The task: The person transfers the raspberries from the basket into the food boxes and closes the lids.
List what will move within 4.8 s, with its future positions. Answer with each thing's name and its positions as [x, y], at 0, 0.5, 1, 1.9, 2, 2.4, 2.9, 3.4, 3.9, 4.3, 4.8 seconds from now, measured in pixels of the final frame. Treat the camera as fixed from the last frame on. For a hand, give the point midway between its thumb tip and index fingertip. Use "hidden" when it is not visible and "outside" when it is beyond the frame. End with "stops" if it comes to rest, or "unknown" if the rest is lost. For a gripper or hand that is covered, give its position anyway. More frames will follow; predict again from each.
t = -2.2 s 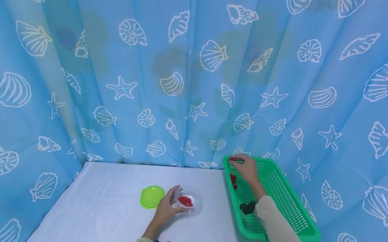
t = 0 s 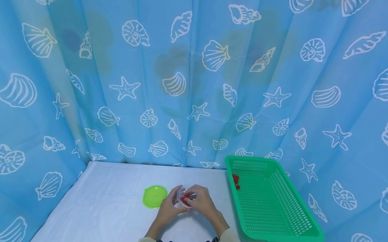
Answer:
red raspberry: [237, 177] [237, 177] [237, 177] [237, 177] [237, 177] [237, 177] [238, 176] [237, 170] [233, 157] [219, 165] [200, 181]
right hand: [188, 193] [188, 193] [215, 159] [240, 172] [241, 173] [239, 174] [239, 174] [237, 167] [233, 157] [220, 165] [200, 179]

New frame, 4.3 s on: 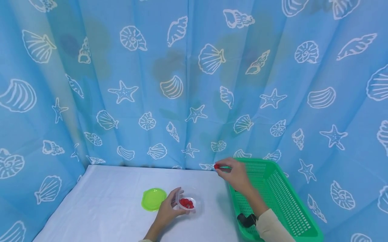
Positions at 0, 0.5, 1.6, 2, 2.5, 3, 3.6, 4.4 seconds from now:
red raspberry: [216, 166] [198, 183] [187, 199] [187, 200] [187, 201] hidden hidden hidden
right hand: [218, 166] [199, 181] [188, 196] [188, 197] [189, 195] [214, 161] [235, 170] [236, 179]

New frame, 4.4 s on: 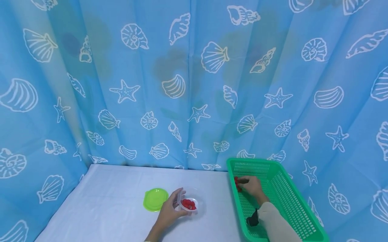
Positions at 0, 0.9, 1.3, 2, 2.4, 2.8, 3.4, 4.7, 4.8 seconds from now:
red raspberry: [238, 183] [239, 174] [236, 161] [208, 161] [192, 181] [188, 193] [186, 199] stops
right hand: [239, 180] [240, 170] [236, 159] [210, 160] [194, 178] [190, 189] [190, 196] [195, 183] [201, 175]

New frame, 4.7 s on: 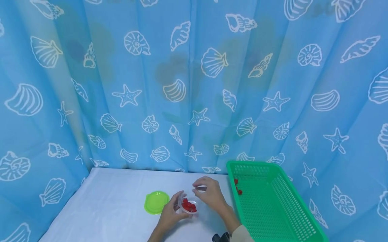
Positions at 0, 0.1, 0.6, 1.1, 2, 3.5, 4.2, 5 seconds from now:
red raspberry: [236, 182] [236, 182] [236, 182] [236, 182] [237, 180] [239, 173] [218, 158] [191, 185]
right hand: [195, 185] [201, 178] [235, 163] [239, 177] [237, 178] [239, 170] [219, 157] [192, 183]

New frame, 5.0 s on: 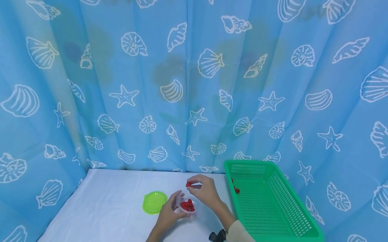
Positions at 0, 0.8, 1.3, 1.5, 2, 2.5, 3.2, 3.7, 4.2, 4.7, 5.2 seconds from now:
red raspberry: [189, 184] [187, 198] stops
right hand: [190, 182] [188, 195] [187, 195] [188, 193] [208, 161] [231, 157] [233, 176] stops

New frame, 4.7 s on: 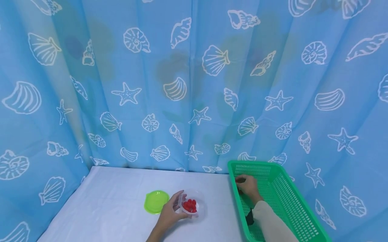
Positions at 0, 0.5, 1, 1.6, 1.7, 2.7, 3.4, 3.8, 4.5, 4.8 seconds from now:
red raspberry: [237, 181] [237, 180] [239, 169] [221, 150] [218, 149] [192, 184] [190, 197] stops
right hand: [237, 178] [236, 179] [239, 166] [222, 149] [220, 149] [193, 182] [191, 194] [190, 195] [211, 163] [232, 159]

